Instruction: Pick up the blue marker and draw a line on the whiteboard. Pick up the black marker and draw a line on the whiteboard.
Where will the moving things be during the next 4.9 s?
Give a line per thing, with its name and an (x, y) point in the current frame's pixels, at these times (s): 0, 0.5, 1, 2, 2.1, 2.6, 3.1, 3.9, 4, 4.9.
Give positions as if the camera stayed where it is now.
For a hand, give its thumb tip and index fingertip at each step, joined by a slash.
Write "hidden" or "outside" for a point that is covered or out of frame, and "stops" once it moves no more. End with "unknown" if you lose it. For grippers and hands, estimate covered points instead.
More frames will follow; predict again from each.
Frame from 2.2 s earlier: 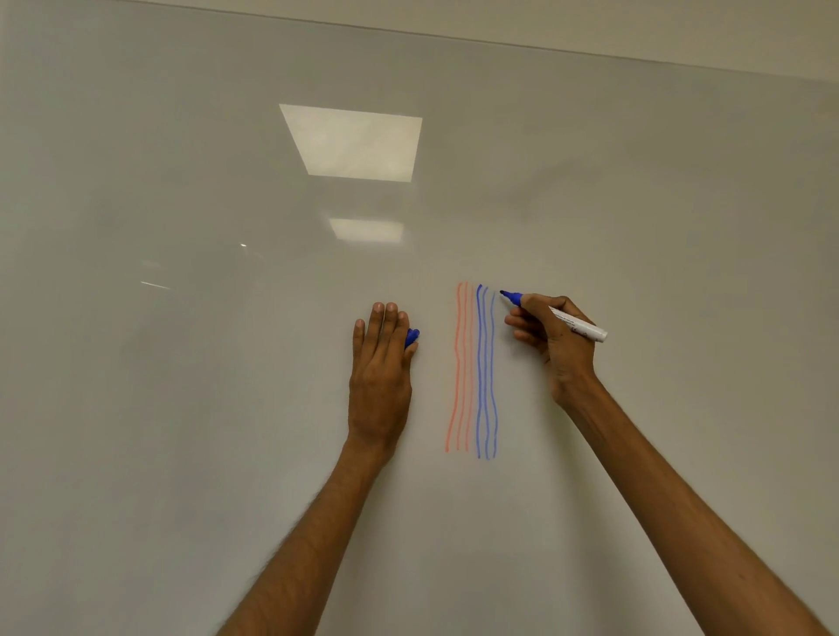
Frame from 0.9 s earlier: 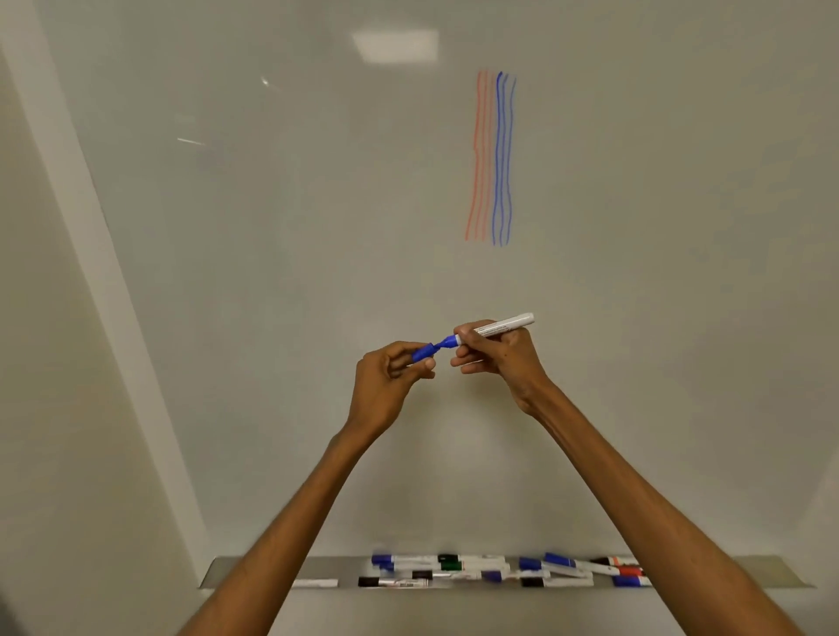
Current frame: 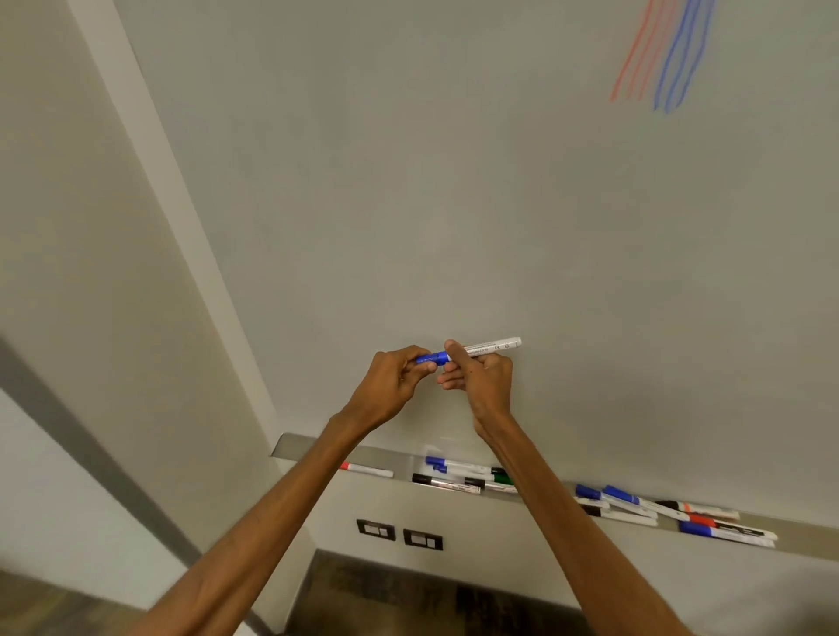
white marker with blue tip and printed barrel: (476, 350) (423, 398) (384, 447) (369, 464) (367, 463) (363, 461) (363, 461) (363, 461) (363, 461) hidden
blue marker cap: (427, 359) (386, 400) (356, 444) (337, 454) stops
white marker with black tip: (451, 485) (451, 485) (451, 485) (451, 485) (449, 485) (442, 482) (451, 478) (528, 524) (542, 528) (652, 303)
black marker cap: (422, 479) (422, 479) (422, 479) (422, 479) (422, 479) (425, 481) (436, 475) (504, 508) (514, 510) (540, 290)
left hand: (433, 361)/(434, 364) (388, 395)/(388, 397) (350, 439)/(354, 432) (353, 447)/(357, 441) (370, 447)/(372, 444) (416, 483)/(424, 471) (421, 486)/(432, 469) (501, 508)/(508, 507) (513, 510)/(520, 508) (549, 293)/(554, 304)
right hand: (451, 344)/(446, 359) (401, 386)/(396, 397) (389, 444)/(394, 438) (413, 461)/(407, 456) (426, 463)/(419, 458) (441, 489)/(442, 480) (444, 478)/(446, 471) (507, 516)/(517, 517) (521, 516)/(532, 522) (642, 303)/(624, 288)

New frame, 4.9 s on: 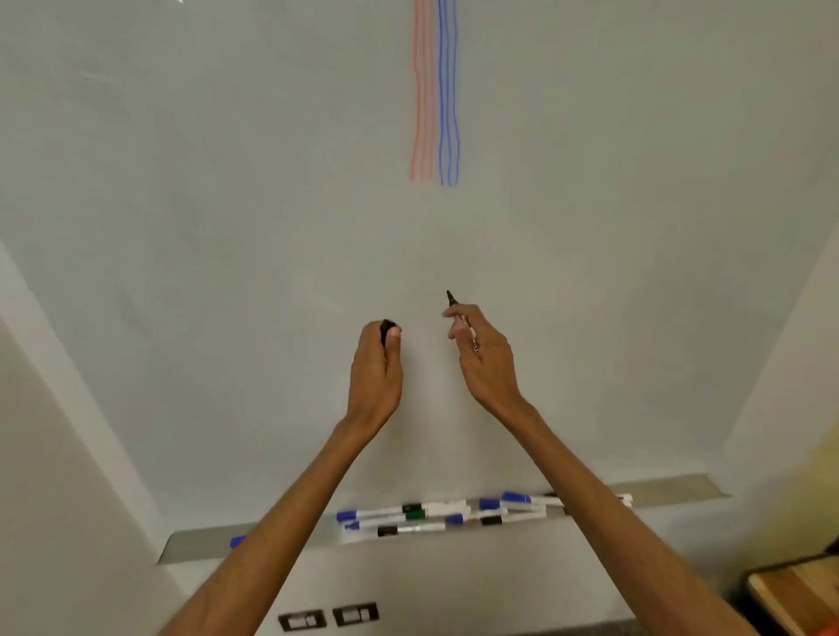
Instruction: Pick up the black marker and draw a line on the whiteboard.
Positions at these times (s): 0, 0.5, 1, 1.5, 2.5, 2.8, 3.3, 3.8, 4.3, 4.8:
white marker with black tip: (465, 325) (480, 146) outside (513, 28) (509, 49) (509, 66) (508, 96) (512, 130) (517, 154) (516, 181)
black marker cap: (387, 329) (359, 87) outside outside (386, 4) (385, 7) (385, 11) (384, 13) stops
left hand: (393, 330)/(402, 339) (365, 89)/(354, 69) (375, 2)/outside (378, 9)/outside (377, 17)/outside (375, 20)/outside (376, 21)/outside (375, 25)/outside stops
right hand: (462, 326)/(447, 317) (471, 144)/(472, 127) outside outside/(494, 3) (472, 24)/(492, 39) (472, 41)/(494, 55) (473, 74)/(491, 82) (475, 113)/(494, 121) (477, 142)/(501, 151) (478, 184)/(501, 184)

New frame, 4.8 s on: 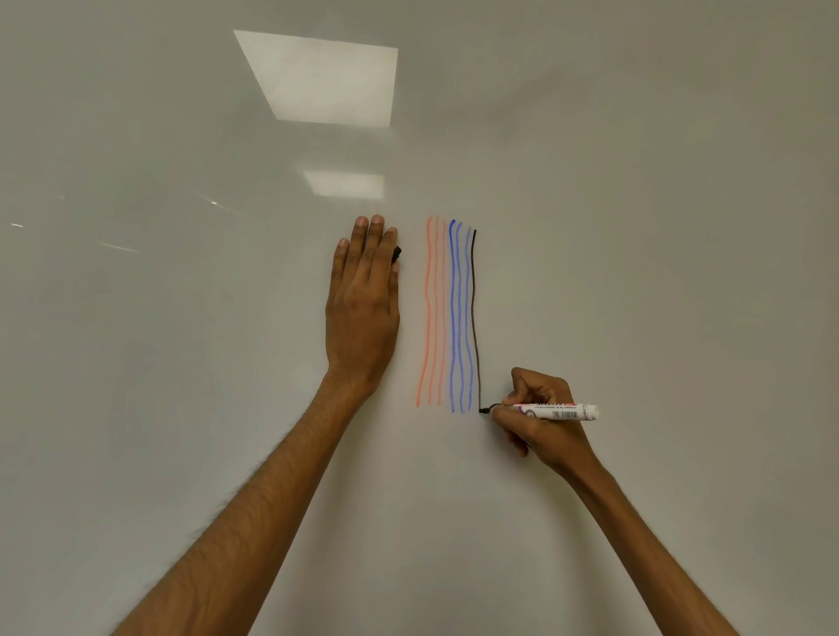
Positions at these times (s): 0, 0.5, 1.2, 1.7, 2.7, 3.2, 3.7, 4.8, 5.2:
white marker with black tip: (541, 412) (549, 413) (548, 401) (549, 375) (546, 298) (543, 266) (543, 236) (549, 276) (551, 304)
right hand: (496, 411)/(525, 415) (500, 414)/(530, 416) (503, 400)/(533, 406) (500, 369)/(528, 383) (499, 294)/(527, 304) (497, 259)/(522, 268) (498, 227)/(521, 237) (503, 261)/(526, 277) (505, 290)/(536, 302)

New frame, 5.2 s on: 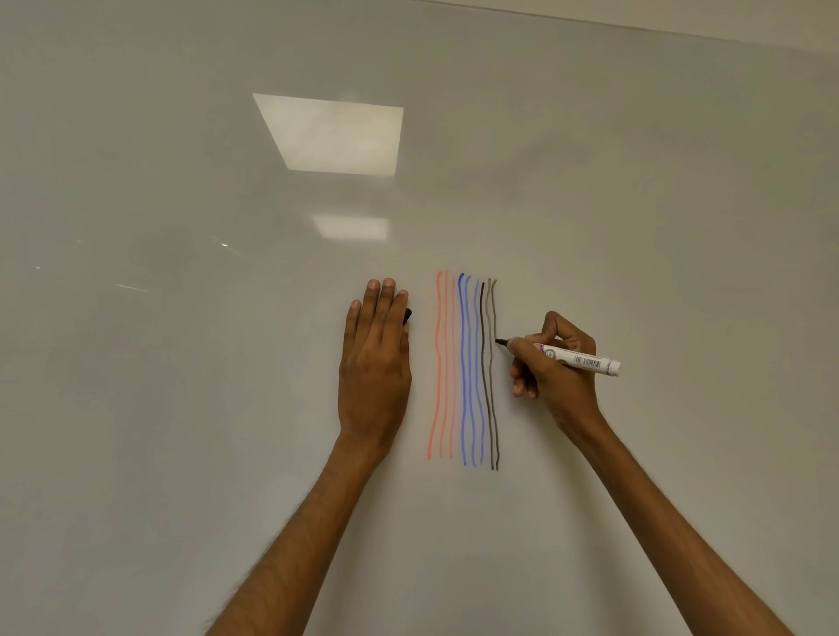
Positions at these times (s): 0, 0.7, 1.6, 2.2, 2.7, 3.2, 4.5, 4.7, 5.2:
white marker with black tip: (561, 355) (567, 397) (568, 450) (608, 471) outside outside outside outside outside
black marker cap: (408, 315) (406, 316) (405, 319) (382, 413) outside outside outside outside outside
left hand: (397, 327)/(393, 289) (397, 329)/(391, 291) (398, 329)/(393, 294) (389, 426)/(387, 399) outside outside outside outside outside
right hand: (515, 340)/(546, 354) (517, 390)/(547, 400) (516, 455)/(549, 458) (553, 464)/(564, 469) outside outside outside outside outside

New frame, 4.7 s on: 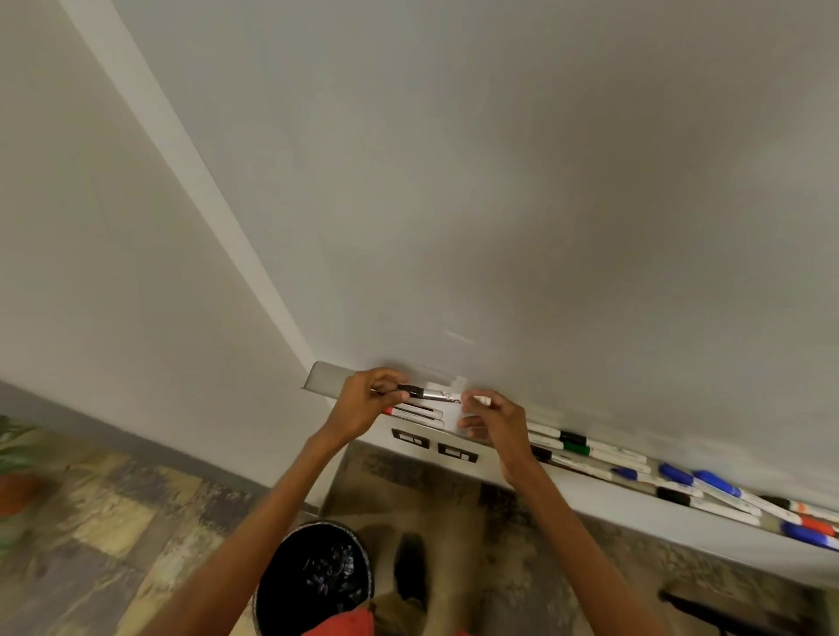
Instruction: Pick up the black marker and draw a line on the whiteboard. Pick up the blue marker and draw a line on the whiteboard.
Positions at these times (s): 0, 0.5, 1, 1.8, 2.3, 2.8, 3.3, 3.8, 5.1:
white marker with black tip: (448, 397) (414, 395) (414, 396) (411, 398) (411, 398) (411, 398) (411, 398) (411, 398) hidden
black marker cap: (409, 391) (384, 388) (385, 388) (385, 390) (385, 390) (385, 390) (385, 390) (385, 390) hidden
capless white marker with blue tip: (529, 437) (529, 437) (529, 437) (529, 437) (521, 439) (566, 442) (702, 500) outside hidden
left hand: (404, 393)/(406, 380) (376, 388)/(381, 384) (374, 393)/(377, 386) (479, 418)/(481, 416) (489, 446)/(498, 436) (526, 443)/(536, 431) (644, 496)/(665, 471) (783, 383)/(791, 310) unknown
right hand: (464, 401)/(463, 397) (430, 402)/(429, 396) (431, 418)/(441, 398) (532, 447)/(529, 432) (528, 450)/(527, 435) (575, 442)/(602, 428) (688, 485)/(667, 478) outside unknown

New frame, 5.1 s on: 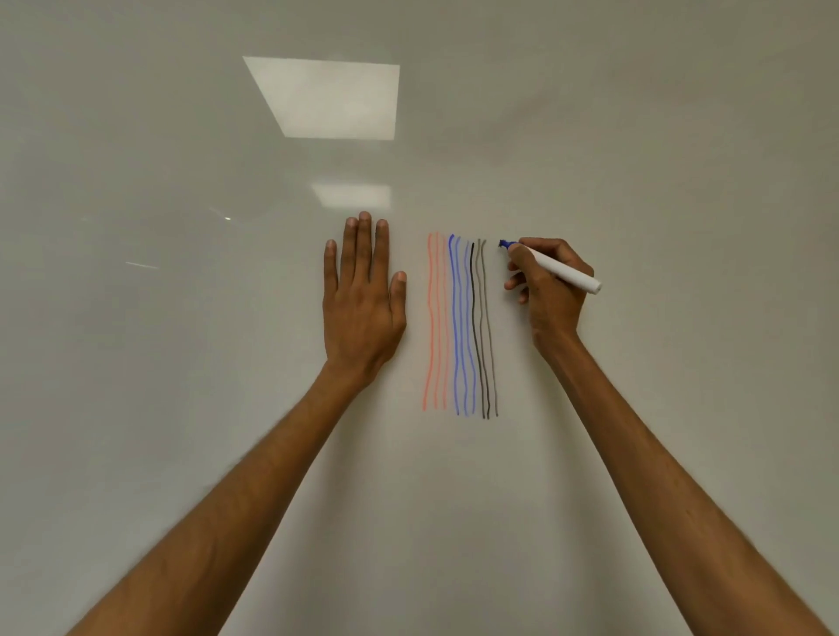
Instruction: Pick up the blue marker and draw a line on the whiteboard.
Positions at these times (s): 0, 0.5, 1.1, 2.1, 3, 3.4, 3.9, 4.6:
capless white marker with blue tip: (552, 266) (543, 299) (552, 374) (561, 317) (552, 348) (556, 415) (554, 440) outside
left hand: (394, 273)/(374, 224) (392, 283)/(373, 236) (394, 343)/(378, 296) (394, 344)/(377, 297) (394, 346)/(378, 299) (394, 347)/(377, 300) (393, 377)/(367, 326) outside
right hand: (515, 249)/(518, 248) (506, 284)/(508, 288) (512, 359)/(525, 375) (524, 303)/(522, 304) (514, 334)/(520, 343) (518, 401)/(528, 412) (516, 431)/(523, 435) outside

